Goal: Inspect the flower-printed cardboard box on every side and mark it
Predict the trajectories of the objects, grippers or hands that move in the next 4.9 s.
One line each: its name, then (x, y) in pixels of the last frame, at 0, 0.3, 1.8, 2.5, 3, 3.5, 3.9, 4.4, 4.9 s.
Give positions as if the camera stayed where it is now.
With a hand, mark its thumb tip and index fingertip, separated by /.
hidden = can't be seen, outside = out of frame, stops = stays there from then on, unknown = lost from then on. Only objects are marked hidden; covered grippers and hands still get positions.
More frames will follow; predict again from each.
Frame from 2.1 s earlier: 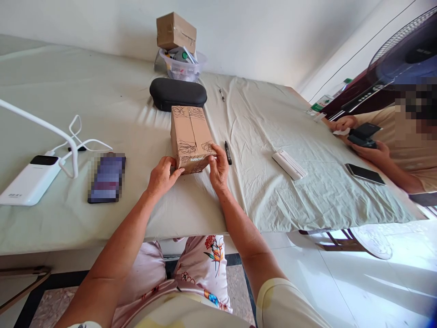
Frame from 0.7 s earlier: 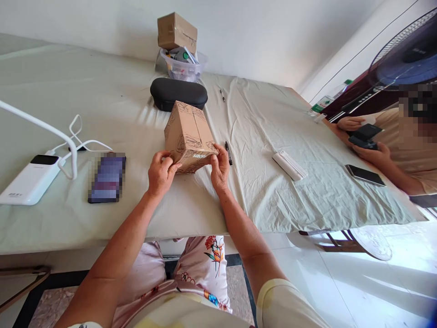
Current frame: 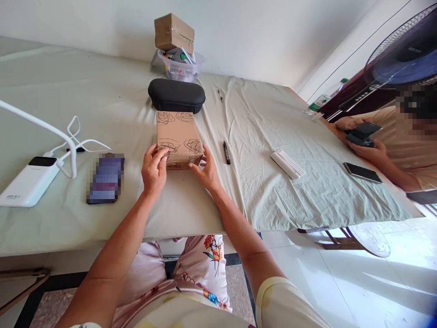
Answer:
black marker pen: (227, 153) (227, 153) (227, 153) (227, 153) (227, 153) (227, 153) (227, 153) (227, 153) (214, 155)
left hand: (163, 156)/(167, 150) (167, 158)/(167, 150) (173, 159)/(167, 149) (171, 160)/(167, 148) (171, 163)/(168, 148) (170, 165)/(169, 146) (170, 165)/(168, 147) (169, 163)/(168, 147) (161, 160)/(161, 144)
right hand: (189, 163)/(199, 147) (199, 157)/(197, 146) (195, 160)/(195, 150) (194, 160)/(195, 151) (197, 159)/(196, 146) (191, 167)/(195, 149) (194, 167)/(193, 154) (219, 156)/(218, 147) (209, 162)/(209, 157)

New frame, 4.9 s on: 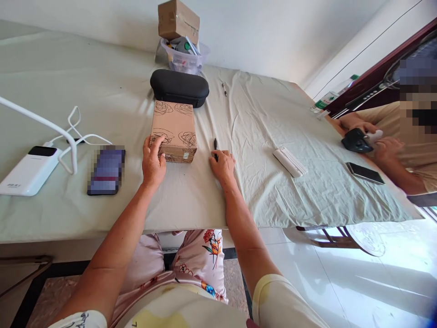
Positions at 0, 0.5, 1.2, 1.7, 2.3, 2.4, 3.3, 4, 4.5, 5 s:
black marker pen: (216, 149) (220, 151) (195, 166) (228, 149) (221, 148) stops
smartphone with lit timer screen: (106, 170) (106, 170) (106, 170) (106, 170) (106, 170) (106, 170) (109, 169) (120, 177) (176, 153) (178, 156)
left hand: (163, 155)/(163, 138) (167, 152)/(163, 138) (168, 151)/(163, 138) (164, 155)/(163, 138) (168, 153)/(151, 131) (163, 150)/(147, 132) (123, 173)/(102, 174) (136, 186)/(112, 182) (188, 167)/(162, 153) (190, 170)/(162, 154)
right hand: (210, 158)/(211, 153) (226, 152)/(224, 146) (191, 164)/(192, 166) (232, 149)/(225, 145) (213, 157)/(218, 150) (216, 156)/(219, 146) (203, 158)/(200, 146) (192, 167)/(187, 162) (184, 191)/(180, 181) (181, 185)/(184, 187)

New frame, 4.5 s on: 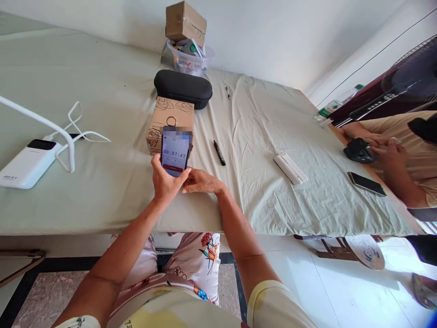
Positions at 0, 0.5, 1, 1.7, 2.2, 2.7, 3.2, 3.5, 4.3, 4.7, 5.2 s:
flower-printed cardboard box: (170, 123) (170, 123) (170, 123) (170, 123) (170, 123) (167, 115) (180, 122) (180, 121) (181, 124) (186, 127) (187, 138)
smartphone with lit timer screen: (175, 152) (178, 155) (132, 156) (104, 164) stops
left hand: (187, 167)/(161, 151) (189, 170)/(161, 152) (149, 170)/(120, 156) (134, 167)/(114, 152) (157, 158)/(152, 147) (155, 150)/(145, 132) (171, 158)/(164, 136) (172, 159)/(165, 139) (182, 164)/(165, 137) (188, 166)/(166, 135) (177, 167)/(159, 133)
right hand: (181, 190)/(179, 180) (179, 184)/(182, 186) (180, 179)/(175, 170) (191, 159)/(190, 153) (187, 164)/(203, 137) (185, 166)/(192, 141) (187, 163)/(188, 163) (189, 163)/(197, 144) (189, 166)/(192, 143) (185, 171)/(181, 153) (222, 146)/(226, 136)

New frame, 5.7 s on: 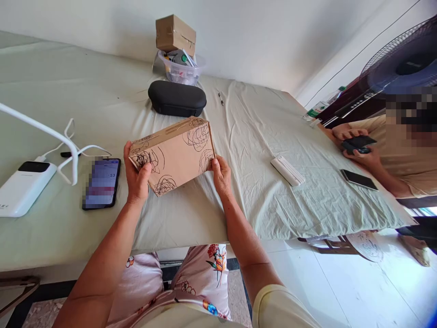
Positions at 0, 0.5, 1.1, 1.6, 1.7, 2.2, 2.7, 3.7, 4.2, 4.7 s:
flower-printed cardboard box: (172, 155) (173, 155) (180, 148) (179, 148) (177, 146) (174, 152) (169, 151) (178, 149) (176, 149) (169, 148)
left hand: (149, 166)/(130, 141) (144, 159)/(138, 149) (175, 172)/(145, 147) (180, 172)/(147, 150) (177, 170)/(145, 149) (159, 161)/(145, 149) (144, 158)/(140, 149) (153, 166)/(141, 147) (149, 162)/(144, 148) (184, 177)/(183, 163)
right hand: (213, 159)/(205, 157) (210, 157)/(205, 161) (194, 166)/(213, 149) (191, 166)/(215, 149) (198, 162)/(211, 150) (204, 161)/(204, 158) (193, 166)/(197, 162) (215, 163)/(215, 157) (209, 165)/(211, 158) (198, 173)/(198, 163)

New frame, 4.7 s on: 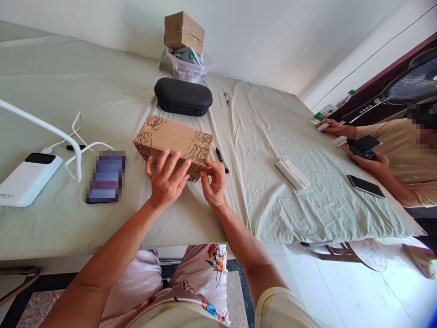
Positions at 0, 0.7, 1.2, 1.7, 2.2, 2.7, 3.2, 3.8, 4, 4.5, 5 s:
flower-printed cardboard box: (174, 146) (174, 146) (176, 147) (176, 146) (178, 145) (178, 138) (173, 130) (173, 129) (170, 128) (172, 134) (174, 132)
left hand: (188, 175)/(188, 161) (157, 158)/(152, 145) (157, 158)/(149, 142) (147, 153)/(141, 145) (157, 163)/(146, 148) (149, 156)/(138, 144) (152, 162)/(125, 139) (155, 162)/(126, 136) (165, 160)/(152, 145) (154, 159)/(147, 150) unknown
right hand: (203, 172)/(204, 162) (204, 169)/(204, 162) (204, 169)/(204, 161) (204, 168)/(205, 160) (206, 168)/(208, 160) (207, 167)/(212, 159) (201, 164)/(211, 158) (202, 166)/(208, 161) (198, 167)/(202, 162) (196, 168)/(201, 155) (188, 178)/(190, 159)

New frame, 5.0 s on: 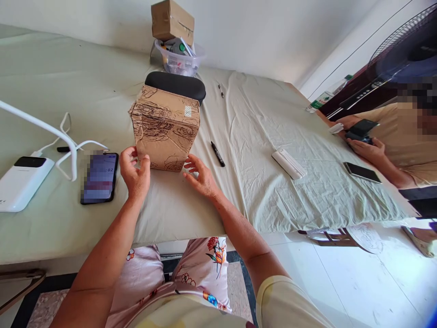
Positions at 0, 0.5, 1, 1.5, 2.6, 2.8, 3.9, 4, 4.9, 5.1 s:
flower-printed cardboard box: (166, 128) (168, 125) (167, 125) (167, 133) (183, 142) (192, 141) (183, 140) (179, 139) (152, 139) (157, 139)
right hand: (183, 174)/(184, 154) (179, 180)/(178, 157) (180, 177)/(181, 156) (199, 159)/(204, 148) (194, 163)/(198, 144) (183, 168)/(183, 152) unknown

